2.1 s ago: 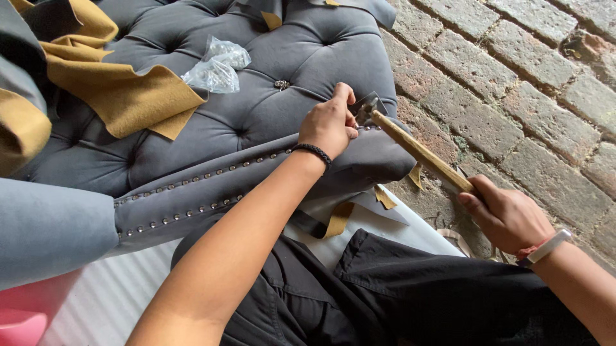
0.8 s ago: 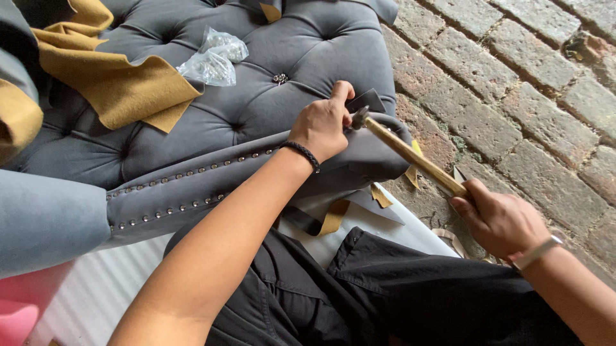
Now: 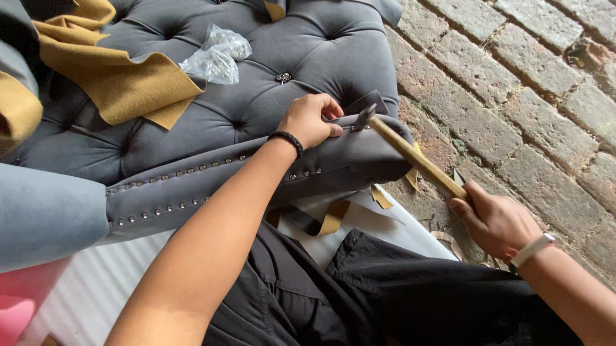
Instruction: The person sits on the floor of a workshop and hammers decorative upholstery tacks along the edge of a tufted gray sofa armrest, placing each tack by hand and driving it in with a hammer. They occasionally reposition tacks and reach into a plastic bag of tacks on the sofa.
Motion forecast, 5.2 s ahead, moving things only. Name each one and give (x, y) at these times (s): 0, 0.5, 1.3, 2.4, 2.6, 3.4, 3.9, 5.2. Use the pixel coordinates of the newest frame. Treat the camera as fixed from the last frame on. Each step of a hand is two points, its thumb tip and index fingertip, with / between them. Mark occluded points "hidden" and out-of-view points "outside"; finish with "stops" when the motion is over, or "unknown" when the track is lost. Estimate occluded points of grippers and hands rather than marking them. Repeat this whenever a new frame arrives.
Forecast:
wooden-handled hammer: (424, 164) (434, 161) (414, 115) (407, 89) (409, 94) (372, 102) (362, 102) (412, 161)
silver upholstery tack: hidden hidden hidden (369, 131) (368, 122) (346, 129) stops
left hand: (339, 132)/(339, 115) (339, 131)/(339, 114) (278, 81)/(276, 72) (362, 131)/(368, 129) (361, 122)/(367, 121) (341, 135)/(338, 117) (346, 135)/(346, 123) (340, 136)/(340, 125)
right hand: (456, 199)/(466, 205) (454, 199)/(468, 205) (405, 165)/(406, 163) (374, 135)/(375, 137) (373, 122)/(371, 126) (356, 123)/(364, 128) (351, 125)/(357, 129) (442, 202)/(457, 201)

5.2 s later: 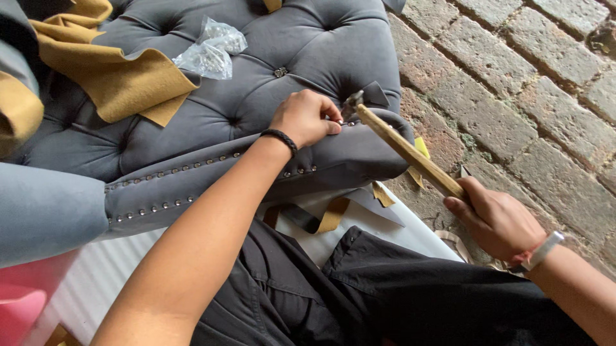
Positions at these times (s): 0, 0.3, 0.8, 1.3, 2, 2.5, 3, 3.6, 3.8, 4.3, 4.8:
wooden-handled hammer: (414, 157) (419, 156) (417, 158) (420, 155) (450, 136) (441, 142) (415, 128) (369, 81) (363, 77) (359, 87) (355, 92)
silver upholstery tack: hidden hidden hidden hidden hidden hidden hidden (286, 67) (337, 106) (340, 120) (336, 123)
left hand: (338, 130)/(338, 119) (340, 131)/(339, 120) (340, 131)/(338, 116) (331, 128)/(338, 102) (326, 124)/(330, 106) (328, 122)/(330, 103) (280, 69)/(279, 55) (286, 65)/(285, 65) (330, 101)/(330, 102) (333, 128)/(330, 106) (332, 129)/(330, 114)
right hand: (445, 200)/(462, 200) (446, 200)/(461, 199) (452, 199)/(466, 199) (450, 199)/(469, 204) (462, 186)/(462, 195) (452, 193)/(460, 195) (411, 166)/(415, 172) (352, 117)/(356, 123) (341, 112)/(345, 116) (340, 116)/(347, 121) (341, 119)/(349, 124)

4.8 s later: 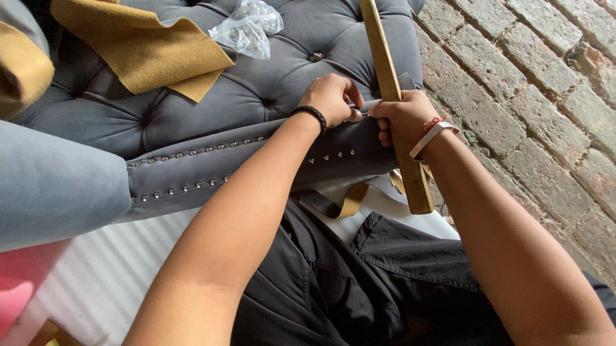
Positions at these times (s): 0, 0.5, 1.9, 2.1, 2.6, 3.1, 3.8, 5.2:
wooden-handled hammer: (389, 85) (387, 86) (423, 148) (426, 148) (442, 144) (451, 130) (440, 137) (430, 148)
right hand: (372, 110)/(380, 115) (371, 111)/(376, 115) (456, 186)/(465, 182) (456, 184)/(467, 185) (465, 180)/(470, 182) (470, 165)/(472, 169) (467, 175)/(479, 178) (460, 185)/(468, 188)

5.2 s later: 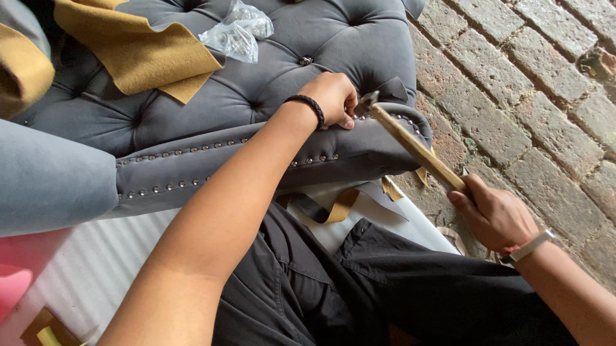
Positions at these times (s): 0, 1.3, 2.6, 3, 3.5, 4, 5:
wooden-handled hammer: (424, 156) (465, 140) (430, 143) (437, 133) (441, 120) (413, 180) (413, 180)
large brass-handled scissors: hidden hidden hidden hidden hidden (481, 213) (452, 138)
left hand: (350, 127)/(349, 118) (326, 124)/(333, 107) (305, 60)/(302, 60) (305, 58)/(301, 54) (304, 59)/(304, 56) (321, 78)/(316, 78) (393, 78)/(394, 114)
right hand: (453, 194)/(463, 198) (460, 185)/(460, 191) (448, 181)/(462, 183) (457, 179)/(461, 181) (456, 165)/(459, 175) (453, 208)/(465, 210) (446, 178)/(447, 182)

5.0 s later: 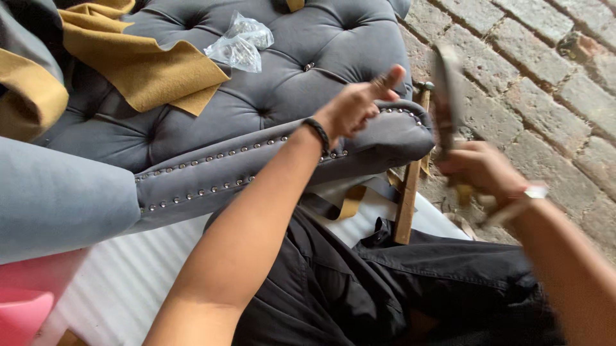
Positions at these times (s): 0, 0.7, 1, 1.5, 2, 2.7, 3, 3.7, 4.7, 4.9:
large brass-handled scissors: (448, 125) (391, 154) (412, 167) (391, 186) (391, 186) (459, 118) (480, 143) (460, 130) stops
silver upholstery tack: hidden hidden hidden hidden hidden hidden hidden (421, 117) (348, 119) (348, 119)
left hand: (391, 73)/(393, 107) (337, 72)/(322, 93) (324, 126)/(321, 118) (325, 124)/(317, 111) (320, 124)/(317, 117) (325, 133)/(332, 125) (247, 8)/(250, 12) (332, 98)/(342, 88) (337, 122)/(338, 109) (337, 123)/(338, 113)
right hand: (446, 162)/(447, 167) (396, 190)/(414, 209) (433, 184)/(461, 216) (396, 210)/(404, 232) (397, 215)/(406, 227) (456, 137)/(450, 152) (461, 146)/(466, 166) (419, 117)/(420, 113) (355, 115)/(356, 119) (354, 116)/(355, 119)

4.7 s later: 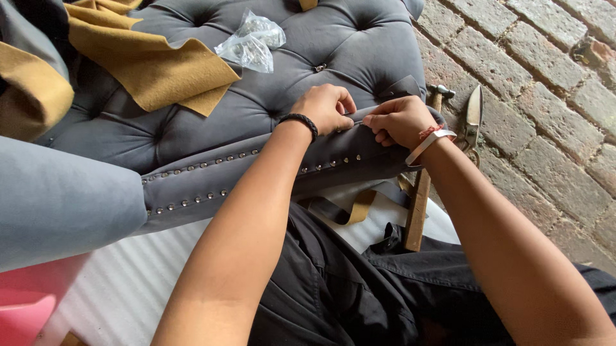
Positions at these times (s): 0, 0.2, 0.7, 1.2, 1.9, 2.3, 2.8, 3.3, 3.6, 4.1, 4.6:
wooden-handled hammer: (424, 175) (424, 175) (424, 175) (424, 175) (433, 169) (451, 218) (411, 204) (413, 208) (413, 206) (410, 208) (445, 204)
left hand: (349, 126)/(350, 112) (348, 126)/(350, 116) (359, 130)/(360, 117) (359, 127)/(356, 116) (360, 126)/(360, 117) (360, 126)/(360, 117) (362, 126)/(360, 116) (360, 124)/(362, 115) (358, 123)/(362, 113) (346, 120)/(354, 101) (348, 117)/(353, 98)
right hand: (367, 119)/(368, 123) (366, 120)/(366, 122) (362, 119)/(365, 121) (362, 119)/(365, 121) (415, 193)/(432, 189) (441, 269)/(443, 255) (427, 261)/(425, 257) (431, 259)/(429, 260) (429, 259)/(429, 270) (426, 258)/(426, 260) (429, 262)/(414, 261)

